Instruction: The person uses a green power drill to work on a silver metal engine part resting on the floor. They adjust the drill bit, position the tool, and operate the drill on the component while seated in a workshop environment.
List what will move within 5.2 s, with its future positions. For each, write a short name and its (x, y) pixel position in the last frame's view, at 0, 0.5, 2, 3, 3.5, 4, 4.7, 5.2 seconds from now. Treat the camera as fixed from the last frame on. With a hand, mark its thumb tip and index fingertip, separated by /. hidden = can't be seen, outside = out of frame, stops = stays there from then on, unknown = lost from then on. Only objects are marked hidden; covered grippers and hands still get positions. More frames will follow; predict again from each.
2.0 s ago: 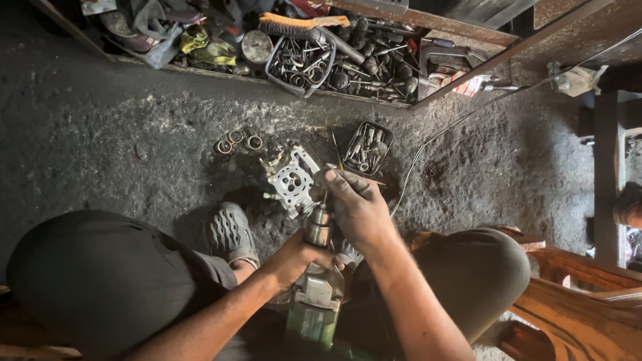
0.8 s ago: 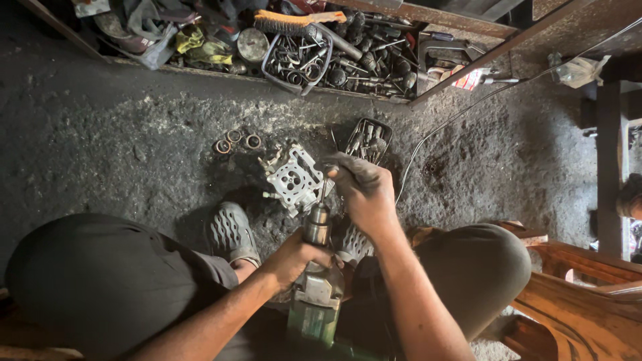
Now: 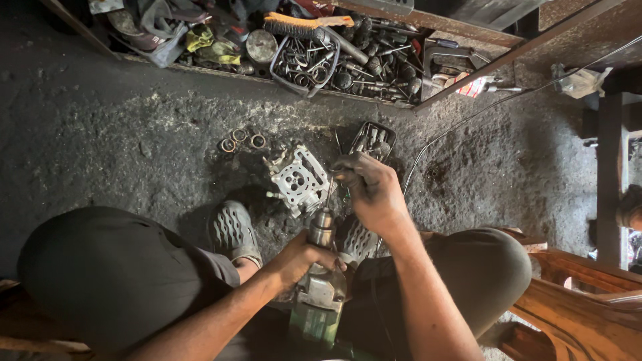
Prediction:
green power drill: (319, 292) (318, 297) (312, 308) (310, 310) (308, 308) (308, 302) (300, 307) (262, 314)
shiny engine valve: (329, 191) (328, 196) (323, 204) (319, 208) (321, 202) (317, 203) (309, 200) (266, 209)
small piece of sandpaper: (336, 170) (332, 177) (328, 180) (325, 184) (318, 192) (314, 195) hidden hidden
left hand: (357, 257)/(365, 242) (351, 264)/(363, 251) (345, 276)/(359, 262) (343, 276)/(353, 265) (342, 272)/(352, 262) (339, 265)/(353, 254) (329, 274)/(333, 269) (292, 273)/(297, 270)
right hand: (348, 174)/(337, 163) (337, 184)/(335, 166) (327, 188)/(323, 182) (343, 191)/(324, 183) (329, 190)/(315, 188) (315, 192)/(308, 200) (292, 191)/(298, 188) (312, 359)/(323, 325)

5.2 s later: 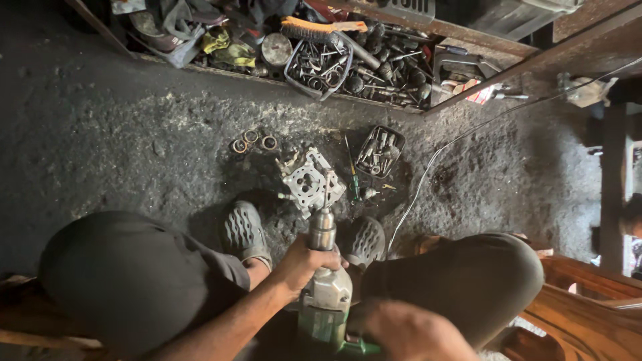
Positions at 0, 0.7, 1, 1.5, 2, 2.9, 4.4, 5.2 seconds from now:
green power drill: (327, 292) (329, 286) (326, 290) (334, 278) (329, 279) (323, 277) (319, 272) (307, 270)
shiny engine valve: (327, 188) (333, 182) (331, 186) (341, 176) (333, 181) (330, 180) (324, 174) (298, 177)
left hand: (356, 251)/(359, 249) (359, 244)/(366, 241) (360, 241)/(364, 234) (347, 204)/(357, 192) (323, 207)/(347, 202) (320, 211)/(332, 197) (314, 196)/(334, 202) (321, 217)/(317, 216)
right hand: (354, 344)/(362, 312) (356, 260)/(351, 241) (323, 219)/(321, 213) (339, 211)/(331, 210) (343, 220)/(340, 224) (317, 221)/(312, 210) (319, 216)/(313, 201) (304, 285)/(303, 223)

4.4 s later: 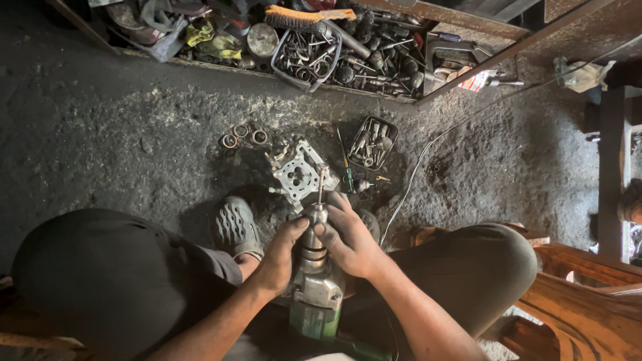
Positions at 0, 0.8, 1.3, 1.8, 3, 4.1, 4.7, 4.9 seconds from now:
green power drill: (318, 292) (306, 288) (308, 284) (302, 298) (297, 279) (261, 233) (296, 298) (294, 304)
shiny engine valve: (321, 185) (293, 188) (301, 187) (295, 192) (295, 171) (201, 121) (294, 178) (288, 179)
left hand: (310, 210)/(333, 215) (319, 231)/(314, 229) (324, 246)/(324, 237) (317, 242)/(310, 246) (315, 224)/(316, 217) (253, 160)/(251, 165) (317, 221)/(319, 224) (295, 224)/(310, 223)
right hand: (317, 229)/(310, 213) (303, 305)/(300, 235) (303, 306)/(291, 264) (294, 306)/(284, 271) (292, 290)/(289, 253) (304, 269)/(299, 234) (319, 293)/(328, 250) (277, 285)/(282, 235)

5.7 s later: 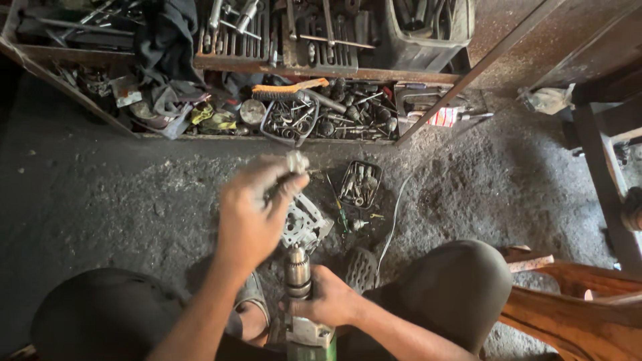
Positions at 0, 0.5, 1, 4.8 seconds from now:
green power drill: (309, 327) (301, 318) (300, 318) (284, 328)
shiny engine valve: (291, 168) (292, 209) (294, 218) hidden
left hand: (300, 180)/(297, 163) (289, 211)/(293, 193) (287, 211)/(291, 195) outside
right hand: (286, 310)/(297, 299) (281, 299)/(288, 292) (279, 297)/(288, 295) (272, 336)/(269, 315)

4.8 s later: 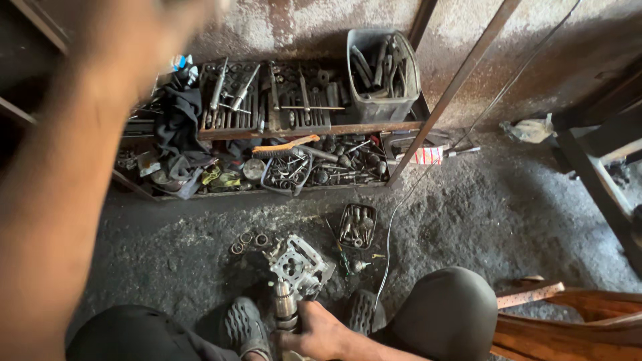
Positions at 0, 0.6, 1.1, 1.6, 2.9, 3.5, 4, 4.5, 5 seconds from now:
green power drill: (292, 336) (288, 343) (291, 349) (290, 360) (296, 358) (299, 360) (295, 360) (303, 360) (288, 342)
dark-stemmed engine valve: hidden (186, 125) (230, 161) (253, 201) (273, 256) (282, 257) (280, 263) (290, 258) (265, 257)
left hand: (221, 32)/(214, 37) (202, 117)/(204, 121) (229, 166)/(241, 164) (245, 214)/(256, 210) (270, 244)/(272, 227) (277, 258)/(276, 231) (301, 297)/(306, 265) (272, 293)/(271, 278) (286, 282)/(292, 282)
right hand: (280, 342)/(278, 325) (273, 345)/(278, 332) (277, 344)/(283, 335) (272, 343)/(281, 328) (275, 336)/(285, 325) (278, 336)/(288, 327) (274, 337)/(276, 309) (282, 335)/(291, 325) outside/(305, 323)

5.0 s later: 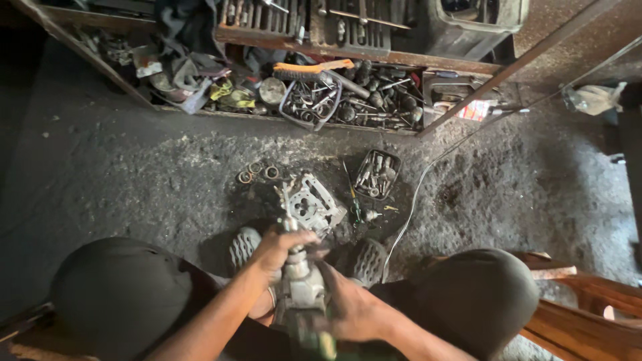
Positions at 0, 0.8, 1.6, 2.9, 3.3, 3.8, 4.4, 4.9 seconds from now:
green power drill: (305, 294) (288, 265) (332, 238) (312, 256) (310, 249) (325, 246) (321, 254) (372, 287)
dark-stemmed engine valve: (286, 201) (240, 183) (328, 117) (282, 146) (292, 136) (304, 125) (286, 135) hidden
dark cloth rag: (188, 25) (188, 25) (192, 6) (298, 148) (296, 147) (220, 182) (268, 228) hidden
left hand: (311, 234)/(315, 233) (282, 209)/(275, 211) (263, 12)/(237, 16) (285, 142)/(288, 151) (274, 139)/(282, 149) (221, 109)/(196, 117) (306, 185)/(310, 188) (302, 181)/(305, 183)
right hand: (317, 320)/(321, 273) (321, 326)/(323, 270) (340, 314)/(362, 245) (328, 331)/(339, 260) (335, 329)/(333, 262) (338, 331)/(347, 257) (356, 309)/(349, 267) (364, 298)/(347, 271)

